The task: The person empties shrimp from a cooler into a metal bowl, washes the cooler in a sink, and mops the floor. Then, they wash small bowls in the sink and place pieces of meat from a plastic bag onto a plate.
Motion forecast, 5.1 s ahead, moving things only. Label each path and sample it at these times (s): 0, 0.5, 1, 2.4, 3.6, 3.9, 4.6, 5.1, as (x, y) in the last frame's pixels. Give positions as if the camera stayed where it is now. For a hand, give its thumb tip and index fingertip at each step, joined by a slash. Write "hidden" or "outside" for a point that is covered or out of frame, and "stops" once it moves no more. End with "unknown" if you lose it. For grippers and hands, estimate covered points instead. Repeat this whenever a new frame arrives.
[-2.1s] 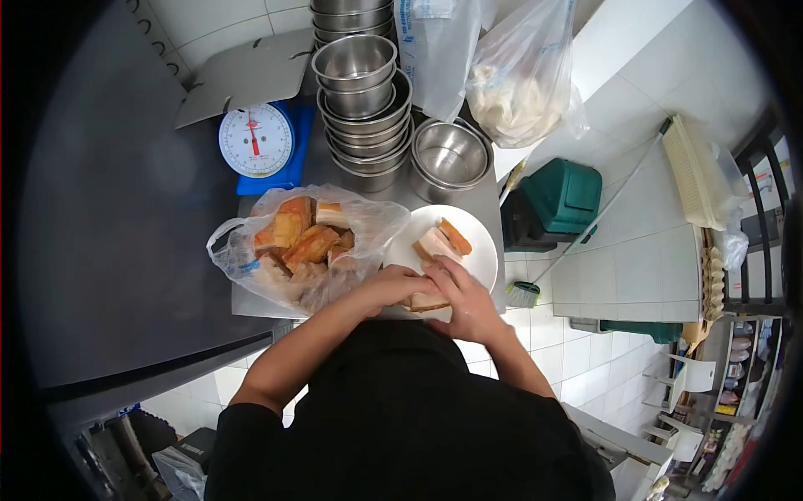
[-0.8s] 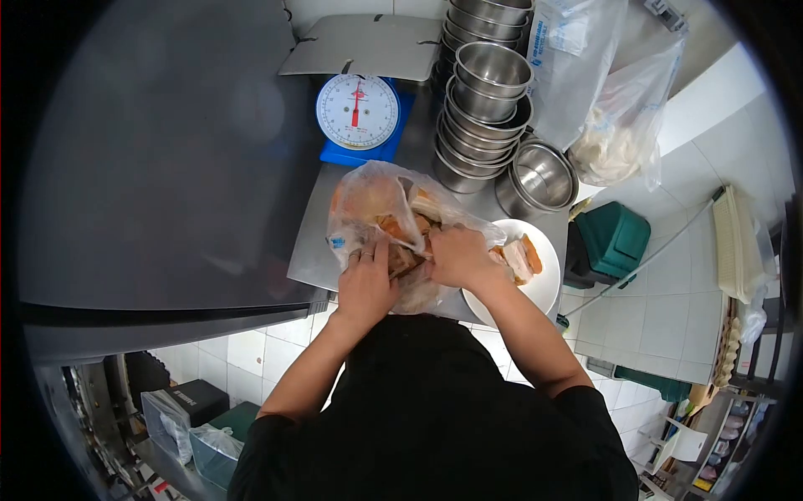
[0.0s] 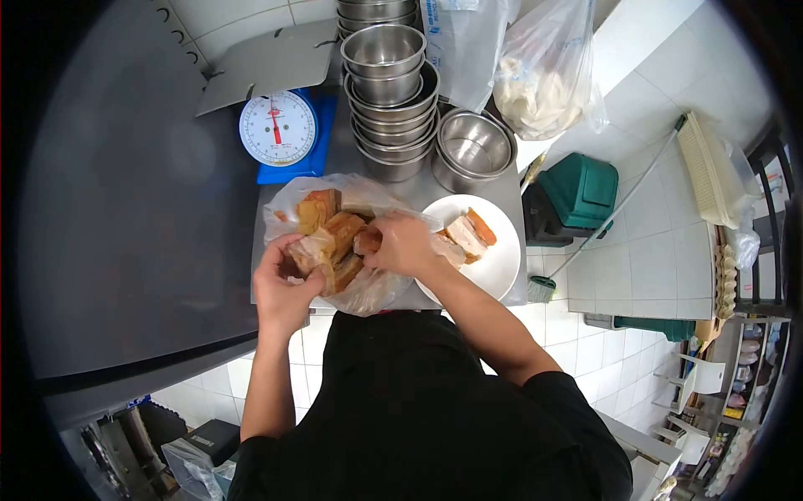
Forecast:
clear plastic bag of meat: (339, 243) (339, 243) (339, 243) (318, 251) (334, 244) stops
pork belly chunk with reddish skin: (368, 240) (437, 215) hidden (445, 217) (445, 217) (445, 217) (458, 217) (457, 218)
golden-brown pork belly piece: (312, 256) (395, 303) (444, 274) hidden (493, 266) stops
left hand: (323, 269)/(306, 237) (403, 312)/(391, 275) (455, 283)/(448, 255) (237, 255)/(229, 239) (321, 277)/(311, 251) (425, 287)/(431, 264) (447, 232)/(445, 211) (442, 222)/(443, 211)
right hand: (373, 249)/(379, 235) (447, 211)/(443, 190) (488, 231)/(492, 208) (332, 260)/(315, 239) (355, 273)/(353, 261) (455, 262)/(459, 229) (434, 283)/(447, 246) (439, 273)/(448, 242)

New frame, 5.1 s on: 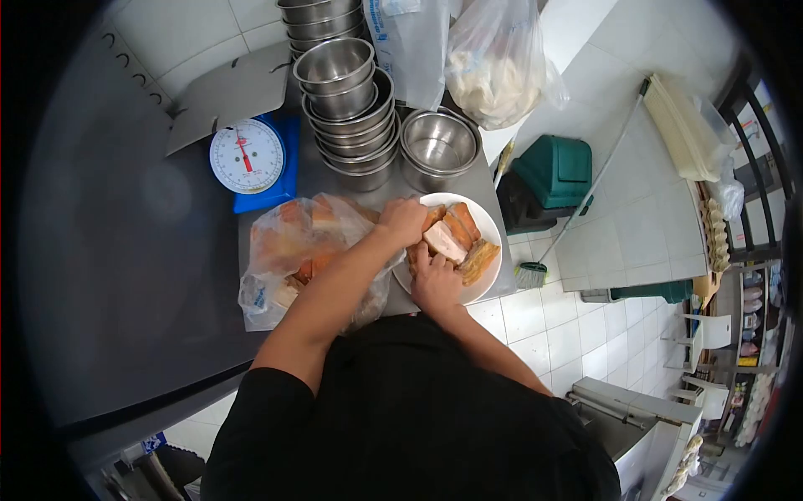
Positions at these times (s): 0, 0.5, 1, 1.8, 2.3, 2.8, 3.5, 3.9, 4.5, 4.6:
clear plastic bag of meat: (311, 259) (311, 259) (292, 261) (312, 259) (311, 266) (301, 272) (296, 270) stops
pork belly piece with orange skin: (462, 224) (462, 224) (462, 224) (455, 218) (458, 195) (296, 256) (316, 242) stops
pale pork belly piece with brown edge: (420, 257) (425, 271) (316, 265) hidden hidden hidden hidden hidden hidden hidden
pork belly chunk with reddish skin: (432, 217) (355, 324) (275, 234) (274, 233) hidden hidden hidden hidden hidden hidden
left hand: (418, 224)/(417, 212) (336, 303)/(335, 297) (254, 232)/(239, 182) (318, 287)/(313, 260) (303, 352)/(305, 346) (275, 309)/(245, 290) (251, 319)/(248, 301) (250, 316)/(248, 301) stops
right hand: (422, 274)/(426, 242) (428, 279)/(428, 247) (322, 262)/(329, 224) (453, 232)/(448, 200) (449, 209)/(453, 179) (308, 256)/(286, 250) (287, 297)/(273, 282) (282, 291)/(272, 280) (272, 286)/(262, 269) (267, 281)/(261, 270)

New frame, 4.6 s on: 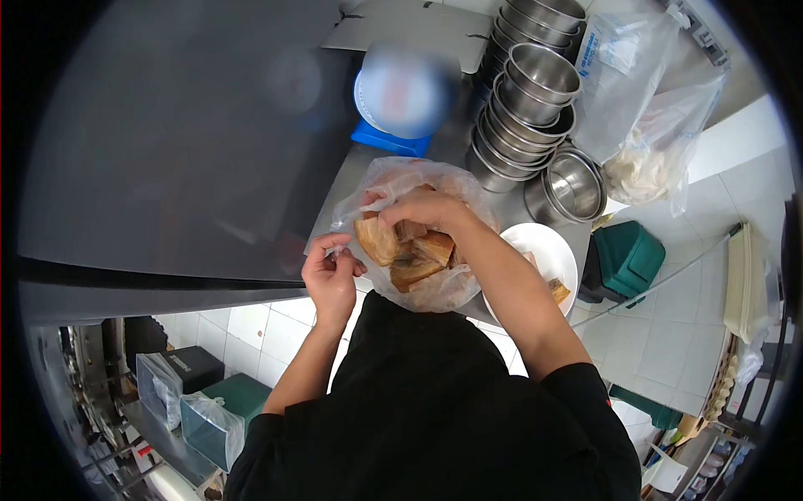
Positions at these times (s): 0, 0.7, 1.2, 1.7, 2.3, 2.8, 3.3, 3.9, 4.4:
clear plastic bag of meat: (414, 232) (431, 227) (420, 224) (427, 229) (427, 228) (421, 224) (410, 223) (402, 225) (424, 227)
tan pork belly piece: (378, 238) (548, 255) stops
browned pork belly slab: hidden (425, 268) (415, 268) (407, 267) (518, 292) stops
left hand: (348, 246)/(349, 235) (368, 245)/(370, 235) (356, 253)/(360, 243) (358, 252)/(361, 243) (367, 253)/(371, 242) (361, 252)/(364, 243) (337, 252)/(342, 242) (317, 227)/(321, 213) (353, 233)/(358, 213)
right hand: (384, 226)/(374, 210) (567, 267)/(559, 235) (400, 267)/(400, 266) (414, 278)/(417, 250) (522, 294)/(533, 261) (426, 283)/(421, 272) (426, 284)/(423, 257) (472, 247)/(473, 223) (403, 242)/(400, 224)

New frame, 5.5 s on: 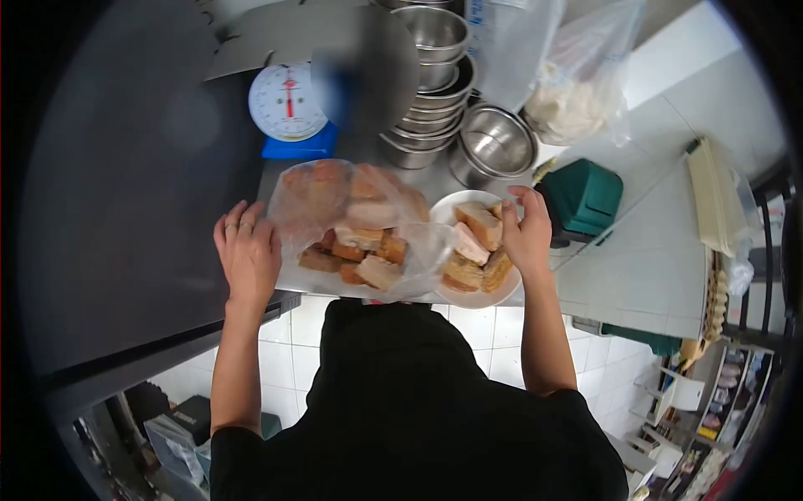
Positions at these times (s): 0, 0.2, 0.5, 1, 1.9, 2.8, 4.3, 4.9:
clear plastic bag of meat: (355, 230) (342, 232) (333, 219) (322, 223) (356, 214) (349, 219) (346, 223) (330, 219)
thick pork belly block with orange skin: hidden (316, 196) (316, 196) (305, 193) (534, 289) (487, 250) (477, 258) (479, 259)
pork belly block with dark orange skin: hidden (320, 221) (320, 221) (320, 221) (320, 221) (320, 221) (320, 221) (290, 204)
left hand: (270, 230)/(270, 227) (257, 183)/(260, 189) (239, 161)/(251, 171) (230, 178)/(244, 182) (251, 186)/(263, 187) (225, 212)/(236, 206) (225, 216)/(236, 210) (225, 177)/(235, 168)
right hand: (501, 202)/(509, 191) (354, 252)/(344, 236) (383, 193)/(378, 168) (322, 220)/(303, 161) (511, 296)/(549, 266) (485, 260)/(498, 227) (485, 263)/(493, 240) (299, 222)/(295, 191)

